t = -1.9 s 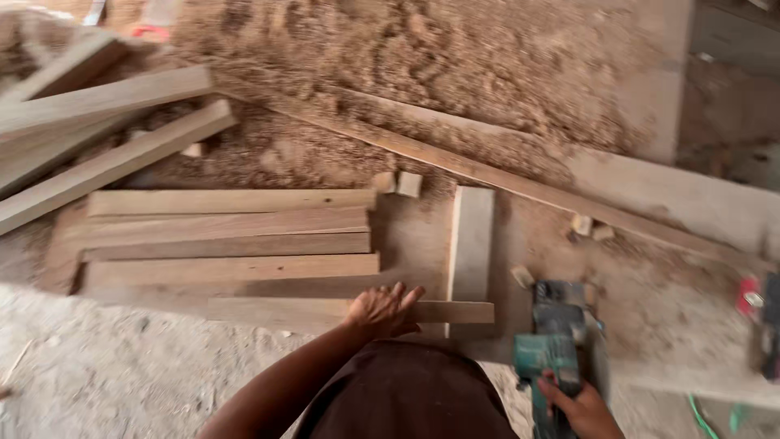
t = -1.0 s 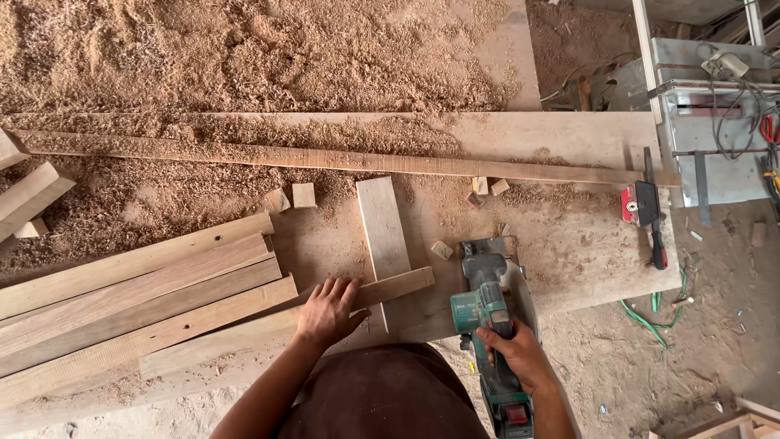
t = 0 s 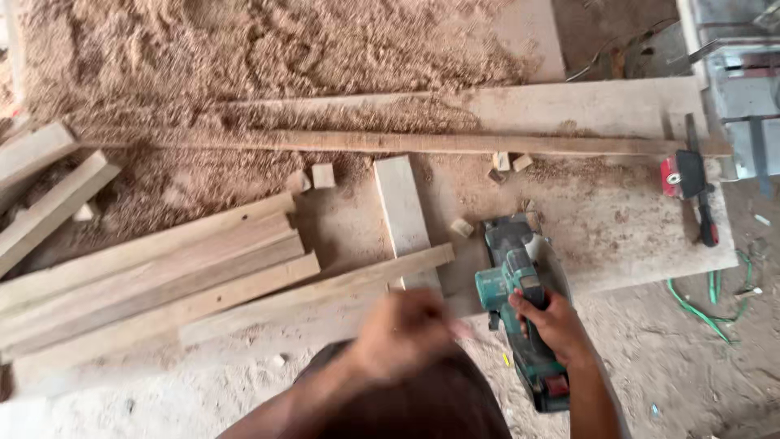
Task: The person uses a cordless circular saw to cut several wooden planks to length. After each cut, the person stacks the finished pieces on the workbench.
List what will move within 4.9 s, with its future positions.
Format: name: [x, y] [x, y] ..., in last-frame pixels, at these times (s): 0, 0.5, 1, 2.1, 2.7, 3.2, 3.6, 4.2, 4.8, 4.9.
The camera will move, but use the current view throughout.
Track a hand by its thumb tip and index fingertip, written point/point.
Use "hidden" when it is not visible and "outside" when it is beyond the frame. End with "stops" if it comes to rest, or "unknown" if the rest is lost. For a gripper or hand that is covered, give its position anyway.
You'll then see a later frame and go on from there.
green cordless circular saw: [522, 302] [528, 329] [537, 342] [519, 324] [444, 327] [440, 333] [450, 335] [451, 333] [459, 325] [462, 322]
pale wooden plank: [319, 293] [319, 293] [319, 293] [295, 294] [274, 305] [259, 314] [262, 316] [273, 312] stops
right hand: [513, 298]/[515, 301] [512, 328]/[515, 327] [525, 360]/[528, 353] [549, 337]/[540, 342] [460, 339]/[457, 341] [453, 356]/[452, 350] [467, 362]/[466, 357] [467, 364]/[467, 362] [478, 358]/[480, 360] [482, 354]/[484, 357]

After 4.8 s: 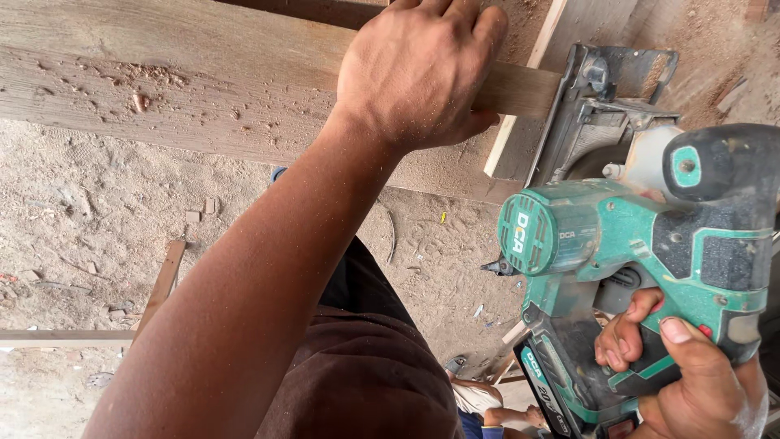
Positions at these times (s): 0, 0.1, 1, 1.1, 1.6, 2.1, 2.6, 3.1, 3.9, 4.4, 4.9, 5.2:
green cordless circular saw: [634, 244] [637, 240] [637, 235] [639, 232] [638, 234] [639, 230] [641, 229] [645, 223] [649, 221] [654, 216] [656, 206] [657, 202]
pale wooden plank: [250, 49] [251, 42] [253, 35] [256, 36] [251, 35] [252, 36] [260, 28] [261, 22] [251, 9] [247, 8] outside outside
right hand: [673, 323]/[644, 313] [679, 318]/[651, 309] [674, 322]/[645, 311] [674, 320]/[644, 311] [675, 315]/[647, 311] [674, 311]/[645, 311] [675, 309]/[649, 308] [683, 302]/[654, 306] [685, 299]/[655, 302] [690, 295]/[662, 298] [698, 290]/[675, 275] [703, 285]/[678, 270]

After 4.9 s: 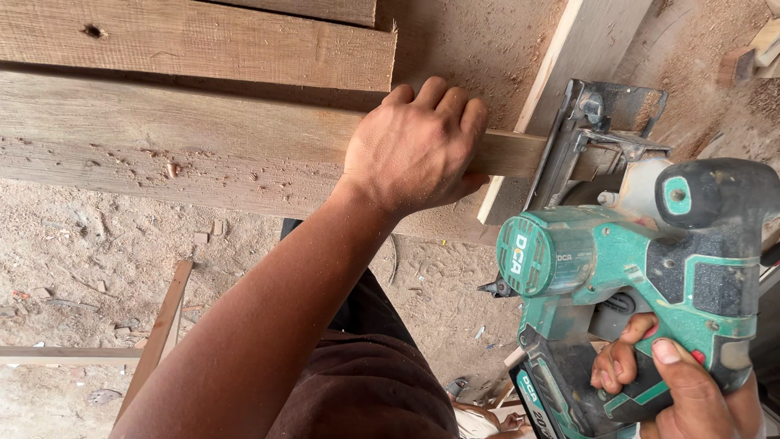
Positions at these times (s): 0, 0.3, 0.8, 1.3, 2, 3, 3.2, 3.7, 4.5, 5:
green cordless circular saw: [624, 265] [624, 262] [631, 255] [631, 242] [642, 225] [735, 151] outside hidden hidden hidden
pale wooden plank: [262, 127] [263, 127] [260, 127] [269, 122] [277, 120] [313, 123] [307, 106] [315, 107] [317, 115] [326, 120]
left hand: [482, 175]/[459, 116] [482, 178]/[457, 119] [482, 175]/[460, 120] [484, 162]/[458, 119] [487, 163]/[457, 120] [470, 137]/[456, 107] [472, 143]/[457, 83] [431, 143]/[423, 62] [395, 169]/[419, 84] [475, 160]/[489, 118]
right hand: [660, 344]/[641, 329] [663, 341]/[643, 324] [667, 333]/[647, 317] [674, 322]/[656, 311] [686, 304]/[662, 296] [748, 251]/[719, 242] outside/[777, 223] outside outside [768, 196]/[753, 198]

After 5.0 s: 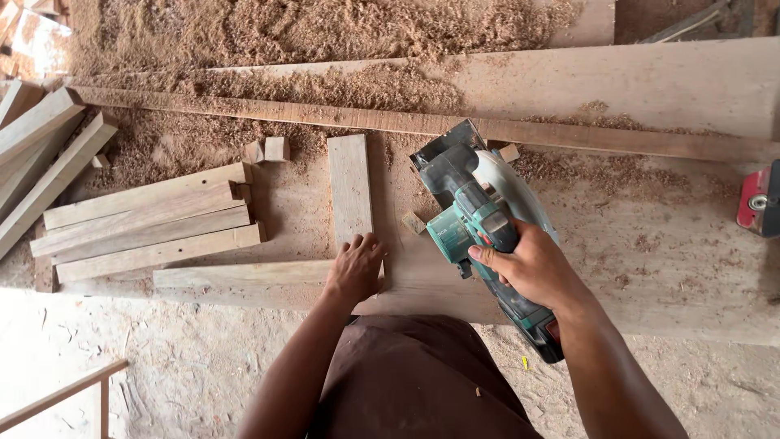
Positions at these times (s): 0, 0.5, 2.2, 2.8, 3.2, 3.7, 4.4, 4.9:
green cordless circular saw: [487, 232] [488, 229] hidden [453, 260] stops
pale wooden plank: [268, 276] [271, 275] [225, 261] [213, 270] [167, 303] [139, 256] [159, 259] [156, 258]
left hand: [384, 276]/[383, 249] [387, 284]/[381, 254] [262, 255]/[231, 246] [90, 275]/[81, 274] [115, 299]/[114, 302] [94, 266]/[92, 267] [108, 277]/[106, 281] [94, 272]/[102, 281]
right hand: [470, 253]/[489, 256] [489, 256]/[490, 246] unknown

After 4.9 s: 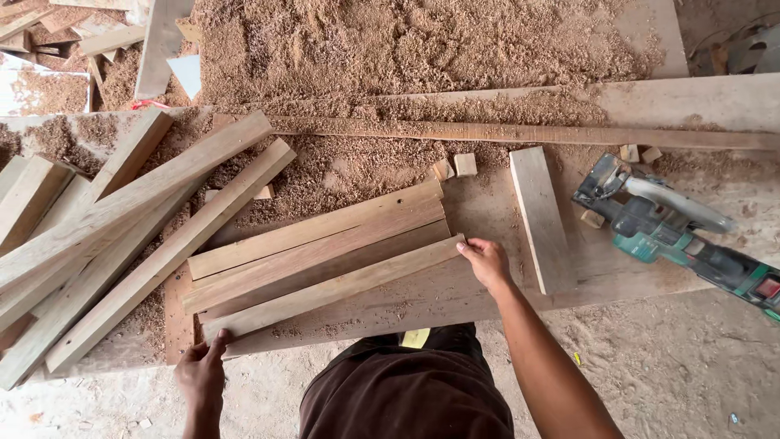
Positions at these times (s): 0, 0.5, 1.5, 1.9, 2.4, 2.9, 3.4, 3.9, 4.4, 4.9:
pale wooden plank: [333, 289] [337, 287] [337, 285] [337, 285] [350, 290] [356, 288] [356, 288] [352, 287] [367, 284] [363, 283]
left hand: [224, 326]/[219, 339] [224, 324]/[206, 339] [206, 324]/[205, 334] [207, 325]/[208, 333] [230, 323]/[230, 326] [253, 300]/[244, 307] [246, 299]/[237, 308] [244, 297]/[232, 306] [241, 292]/[233, 299] [237, 292]/[233, 301]
right hand: [454, 241]/[462, 241] [467, 246]/[460, 233] [450, 242]/[451, 251] [452, 240]/[453, 248] [473, 247]/[472, 252] [488, 243]/[485, 243] [492, 242]/[485, 245] [484, 245]/[479, 246] [493, 238]/[486, 236] [474, 235]/[475, 235]

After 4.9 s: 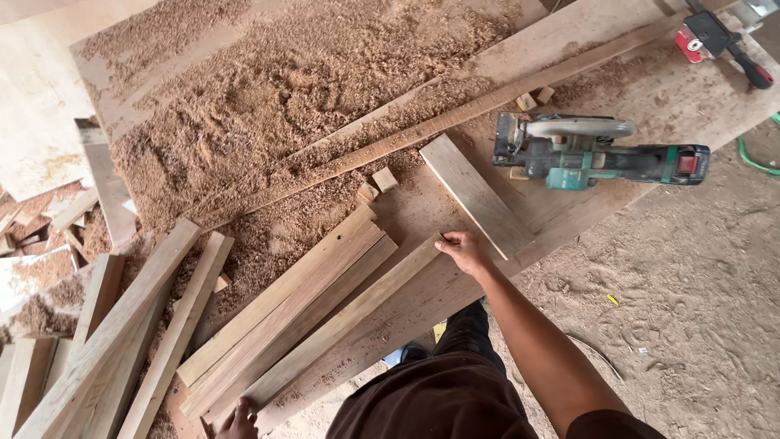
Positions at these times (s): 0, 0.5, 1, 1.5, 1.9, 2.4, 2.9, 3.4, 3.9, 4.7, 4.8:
reddish-brown wooden plank: [284, 317] [284, 317] [285, 318] [293, 313] [302, 326] [301, 330] [303, 327] [306, 325] [307, 324] [315, 320] [315, 320]
left hand: [240, 380]/[244, 390] [241, 394]/[244, 403] [202, 390]/[205, 401] [191, 391]/[169, 400] [214, 399]/[180, 413] [222, 408]/[188, 421] [222, 403]/[200, 408] [229, 401]/[208, 402] stops
right hand: [424, 238]/[428, 236] [425, 243]/[432, 243] [397, 232]/[414, 210] [365, 242]/[389, 221] [379, 255]/[405, 238] [377, 254]/[408, 244] [383, 244]/[413, 241] [394, 236]/[413, 247] [395, 234]/[419, 240] [402, 237]/[419, 238] [402, 239]/[421, 239]

